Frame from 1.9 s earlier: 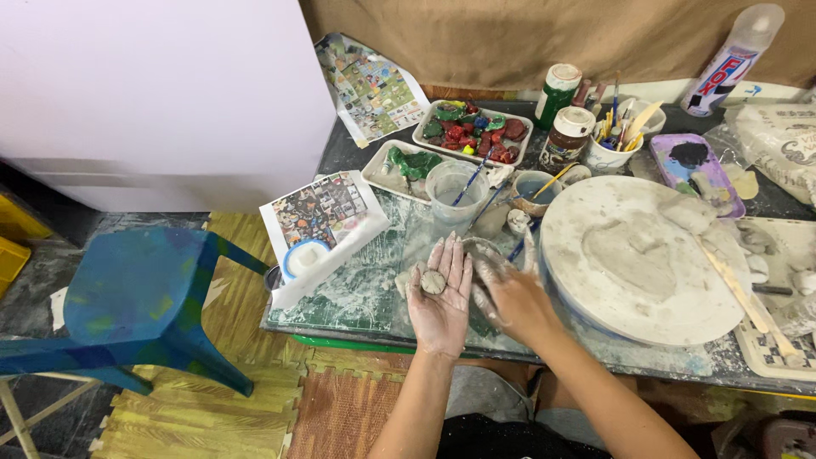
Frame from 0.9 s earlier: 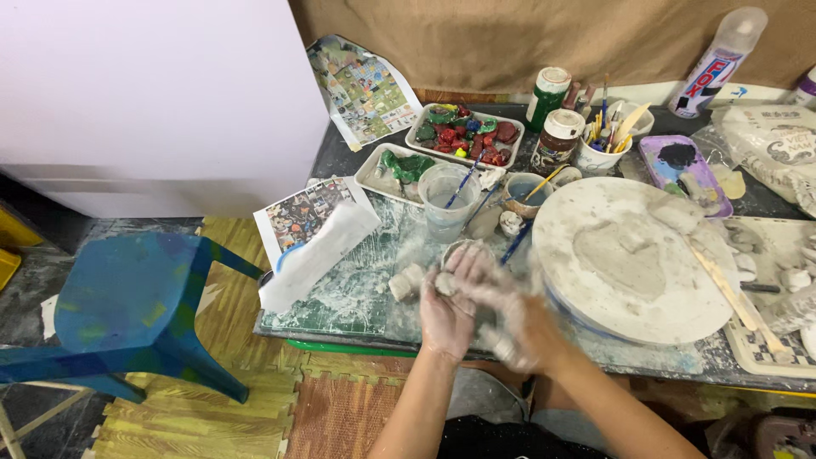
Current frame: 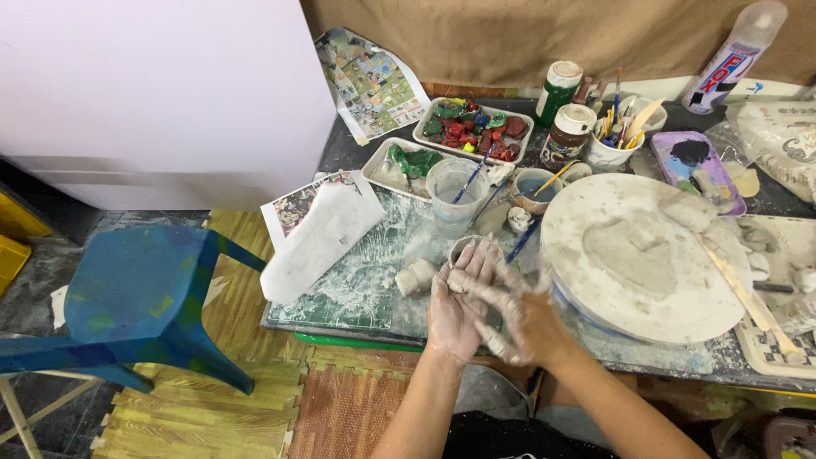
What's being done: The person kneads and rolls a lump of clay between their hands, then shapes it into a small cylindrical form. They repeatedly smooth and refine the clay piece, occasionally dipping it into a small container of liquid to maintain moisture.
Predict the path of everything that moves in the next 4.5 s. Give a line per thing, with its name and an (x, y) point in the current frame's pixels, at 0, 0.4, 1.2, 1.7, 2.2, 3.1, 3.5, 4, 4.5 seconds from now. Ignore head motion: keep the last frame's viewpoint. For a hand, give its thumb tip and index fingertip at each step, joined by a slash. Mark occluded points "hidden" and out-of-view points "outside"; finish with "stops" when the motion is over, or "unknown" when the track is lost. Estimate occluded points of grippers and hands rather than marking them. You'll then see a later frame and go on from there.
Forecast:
small grey clay ball: (458, 282) (466, 283) (446, 273) (476, 289) (488, 290) (452, 274) (441, 273) (476, 279) (485, 292)
left hand: (443, 266)/(474, 242) (449, 265)/(481, 245) (433, 259)/(445, 234) (466, 265)/(490, 247) (486, 264)/(500, 240) (451, 267)/(448, 249) (447, 265)/(439, 243) (462, 265)/(477, 249) (475, 269)/(507, 254)
right hand: (480, 320)/(462, 279) (492, 333)/(477, 290) (512, 279)/(514, 251) (479, 310)/(479, 269) (511, 313)/(512, 297) (530, 267)/(531, 246) (494, 291)/(494, 252) (494, 321)/(483, 278) (503, 331)/(498, 289)

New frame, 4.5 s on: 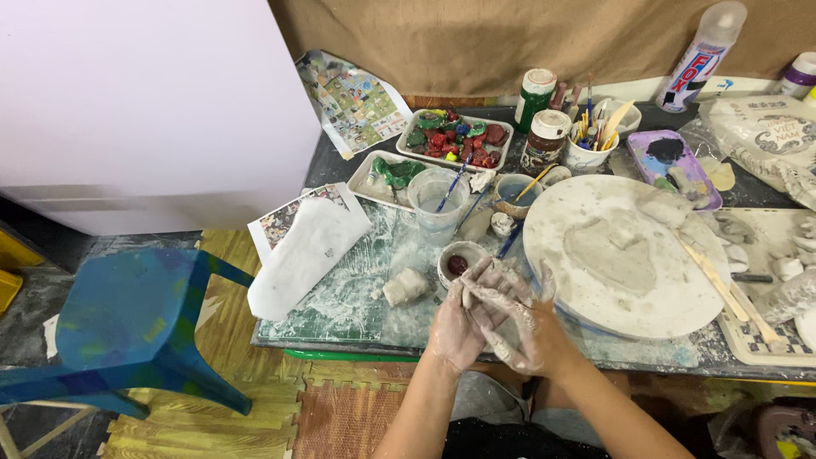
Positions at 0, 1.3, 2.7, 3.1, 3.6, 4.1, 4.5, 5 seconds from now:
small grey clay ball: (468, 296) (488, 288) (515, 301) (444, 285) (455, 289) (459, 295) stops
left hand: (458, 274)/(488, 258) (480, 272)/(485, 242) (503, 271)/(524, 253) (419, 271)/(439, 241) (450, 282)/(446, 252) (449, 286)/(450, 260) (450, 286)/(455, 263) (447, 280)/(458, 256)
right hand: (487, 334)/(479, 293) (502, 322)/(496, 281) (527, 305)/(534, 278) (483, 304)/(485, 259) (476, 326)/(462, 289) (484, 336)/(465, 289) (488, 351)/(464, 314) (504, 344)/(478, 305)

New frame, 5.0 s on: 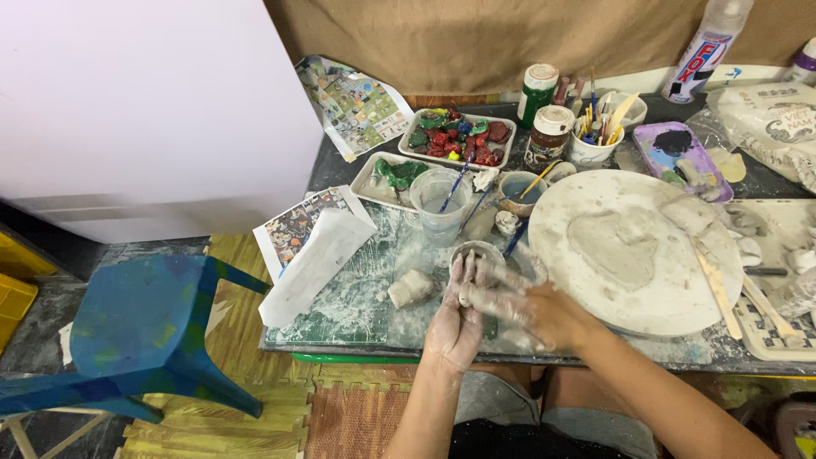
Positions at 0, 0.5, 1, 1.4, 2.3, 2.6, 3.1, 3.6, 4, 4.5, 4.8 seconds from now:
small grey clay ball: (465, 296) (453, 291) (439, 285) (474, 293) (463, 280) (461, 277) (419, 273) (457, 275) (458, 278) (460, 278) (468, 278)
left hand: (452, 279)/(462, 255) (447, 278)/(463, 258) (423, 268)/(443, 271) (468, 278)/(483, 257) (440, 276)/(473, 259) (440, 275)/(474, 259) (420, 270)/(428, 256) (431, 272)/(465, 256) (440, 282)/(463, 263) (441, 281)/(466, 267) (451, 278)/(478, 262)
right hand: (511, 342)/(484, 304) (500, 303)/(506, 265) (491, 292)/(492, 263) (500, 340)/(477, 288) (498, 347)/(475, 301) (493, 348)/(477, 301) (480, 296)/(478, 249) (489, 310)/(472, 270) (470, 322)/(462, 266) (463, 328)/(450, 279) (475, 327)/(465, 272)

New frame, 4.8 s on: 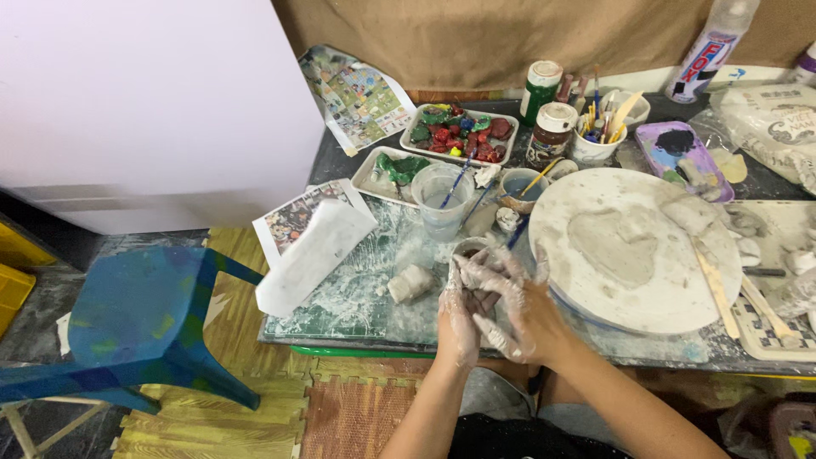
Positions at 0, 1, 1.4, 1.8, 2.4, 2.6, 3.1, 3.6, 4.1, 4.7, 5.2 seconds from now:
small grey clay ball: (469, 275) (443, 269) (473, 273) (512, 288) (646, 311) (649, 322) (653, 336) (662, 312) (657, 286) (648, 281) (643, 283)
left hand: (452, 275)/(479, 259) (413, 268)/(452, 243) (442, 274)/(483, 254) (478, 296)/(498, 276) (603, 325)/(599, 312) (641, 322)/(629, 331) (631, 342)/(643, 331) (648, 302)/(650, 306) (666, 267)/(656, 262) (662, 271)/(646, 269) (654, 280)/(627, 283)
right hand: (475, 324)/(467, 269) (490, 301)/(491, 261) (494, 321)/(484, 296) (525, 317)/(528, 283) (671, 325)/(695, 315) (663, 329)/(688, 311) (671, 348)/(696, 320) (688, 330)/(714, 299) (641, 296)/(633, 294) (648, 284)/(637, 276) (660, 286)/(642, 270)

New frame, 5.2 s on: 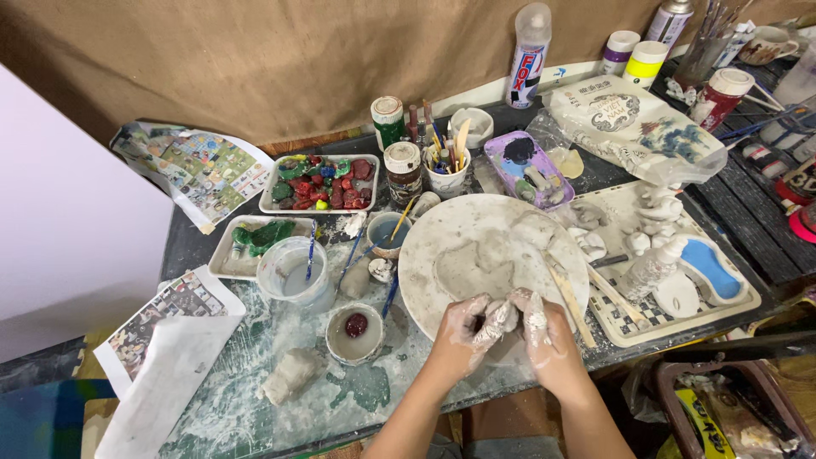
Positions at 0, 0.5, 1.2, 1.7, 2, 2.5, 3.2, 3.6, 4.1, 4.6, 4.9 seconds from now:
small grey clay ball: (504, 316) (505, 328) (511, 365) (514, 370) (516, 371) (497, 352) (489, 363) (479, 352) (474, 363) (479, 367) (487, 361)
left hand: (508, 316)/(488, 322) (497, 323)/(498, 318) (510, 375)/(515, 364) (502, 375)/(499, 370) (505, 380)/(502, 359) (484, 348)/(488, 332) (485, 353)/(497, 342) (466, 351)/(481, 337) (481, 370)/(486, 353) (488, 389)/(487, 339) (484, 379)/(484, 337)
right hand: (519, 314)/(504, 299) (518, 335)/(509, 321) (527, 355)/(511, 366) (524, 368)/(511, 357) (525, 362)/(511, 357) (507, 368)/(502, 359) (497, 364)/(488, 345) (495, 384)/(526, 342) (485, 396)/(495, 351) (489, 396)/(483, 364) (493, 384)/(489, 344)

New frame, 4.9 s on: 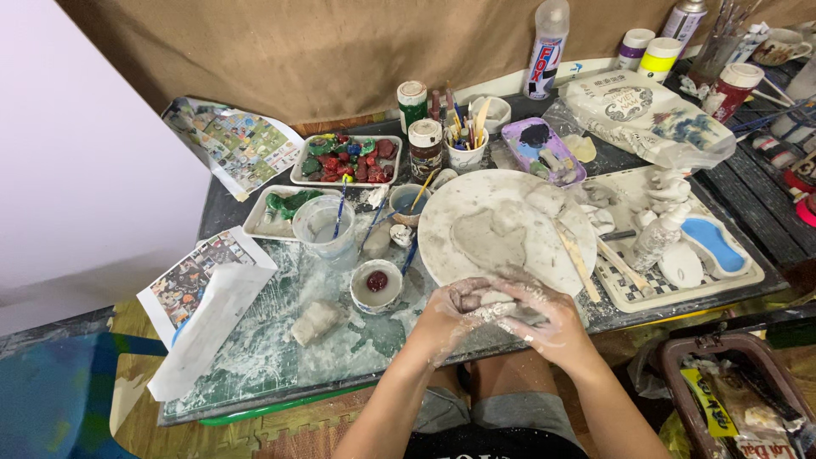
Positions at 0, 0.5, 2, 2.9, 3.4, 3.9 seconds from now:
small grey clay ball: (495, 301) (503, 306) (480, 306) (525, 245) (501, 286) (486, 295)
left hand: (491, 315)/(493, 283) (507, 313)/(513, 308) (469, 300)/(484, 295) (461, 294)/(462, 277) (485, 287)/(492, 284) (483, 305)/(487, 291)
right hand: (500, 321)/(498, 284) (510, 327)/(501, 290) (491, 317)/(484, 301) (542, 241)/(543, 223) (515, 285)/(507, 261) (494, 317)/(485, 278)

